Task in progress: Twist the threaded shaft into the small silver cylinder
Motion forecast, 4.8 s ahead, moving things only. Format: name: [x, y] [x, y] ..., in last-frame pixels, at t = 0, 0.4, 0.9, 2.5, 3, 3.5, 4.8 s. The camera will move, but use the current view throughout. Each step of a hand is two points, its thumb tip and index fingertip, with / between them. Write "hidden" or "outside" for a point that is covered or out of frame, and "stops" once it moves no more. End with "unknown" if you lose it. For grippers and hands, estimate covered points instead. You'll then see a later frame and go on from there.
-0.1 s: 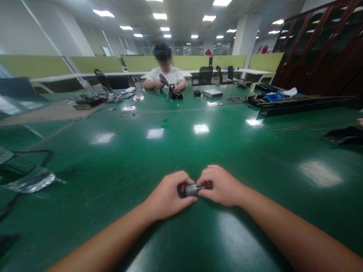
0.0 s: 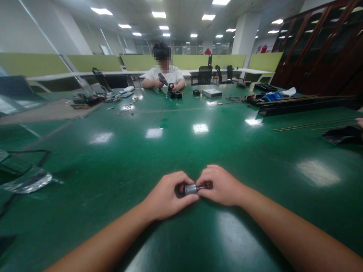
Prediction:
right hand: [198, 194]/[196, 192] [202, 196]/[200, 189] [202, 196]/[199, 191] [207, 194]/[205, 191] [213, 191]/[208, 190] [215, 190]/[211, 189] [200, 192]/[198, 189]

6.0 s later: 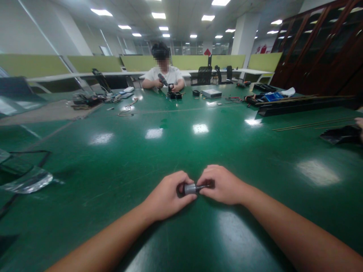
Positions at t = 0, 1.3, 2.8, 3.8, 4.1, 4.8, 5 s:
right hand: [201, 192]/[199, 190] [208, 190]/[204, 188] [213, 188]/[210, 187] [217, 186]/[215, 185] [200, 192]/[199, 190] stops

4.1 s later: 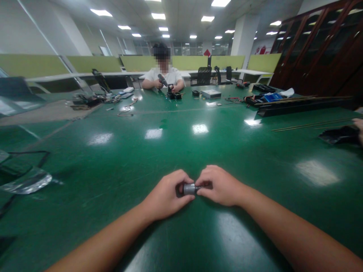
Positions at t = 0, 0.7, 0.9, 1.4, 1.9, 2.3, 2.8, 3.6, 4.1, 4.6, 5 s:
right hand: [199, 192]/[197, 190] [199, 192]/[197, 189] [199, 192]/[197, 189] [200, 192]/[198, 189] [202, 192]/[198, 190] [203, 191]/[200, 189] [204, 191]/[202, 189] [208, 188]/[206, 187] [210, 189]/[208, 188] [213, 188]/[211, 187] [217, 185]/[215, 184]

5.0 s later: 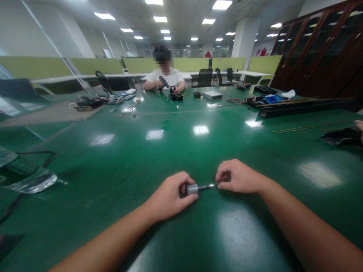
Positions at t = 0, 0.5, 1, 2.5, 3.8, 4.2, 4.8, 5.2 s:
right hand: [221, 186]/[219, 184] [199, 193]/[198, 191] [202, 195]/[201, 192] [206, 194]/[202, 191] [213, 192]/[210, 191] [215, 192]/[212, 190] [219, 190]/[215, 189] [221, 190]/[217, 188]

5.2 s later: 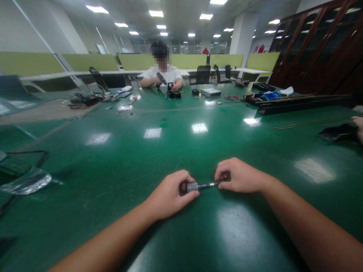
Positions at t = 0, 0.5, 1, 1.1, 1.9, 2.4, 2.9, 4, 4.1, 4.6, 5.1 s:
right hand: [221, 186]/[218, 185] [201, 193]/[200, 190] [204, 189]/[201, 186] [204, 189]/[201, 187] [206, 189]/[203, 187] [208, 188]/[205, 186] [211, 187]/[208, 185] [216, 185]/[212, 184] [216, 184]/[213, 183] [219, 183]/[215, 182] [211, 188]/[208, 186]

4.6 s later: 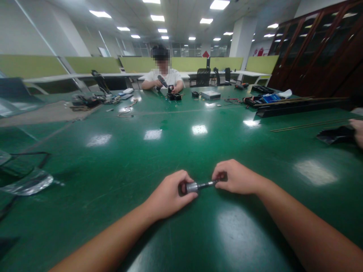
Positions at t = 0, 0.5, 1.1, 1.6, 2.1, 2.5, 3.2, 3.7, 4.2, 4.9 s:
small silver cylinder: [192, 187] [192, 187] [192, 188] [193, 188] [193, 189] [192, 189] [190, 196] [192, 198] [194, 194] [192, 192]
dark threaded shaft: [207, 184] [207, 185] [206, 187] [207, 186] [207, 186] [206, 187] [205, 194] [207, 195] [208, 191] [207, 191]
left hand: [195, 194]/[192, 189] [195, 194]/[192, 188] [197, 191]/[195, 187] [196, 194]/[195, 188] [196, 195]/[193, 190] [195, 196]/[192, 191] [196, 206]/[192, 197] [198, 208]/[193, 198] [198, 201]/[193, 194] [195, 200]/[192, 193]
right hand: [218, 185]/[214, 183] [210, 189]/[207, 187] [202, 194]/[200, 188] [203, 193]/[201, 189] [202, 193]/[201, 190] [203, 193]/[202, 191] [202, 199]/[201, 199] [204, 201]/[203, 200] [205, 196]/[203, 194] [207, 197]/[204, 194]

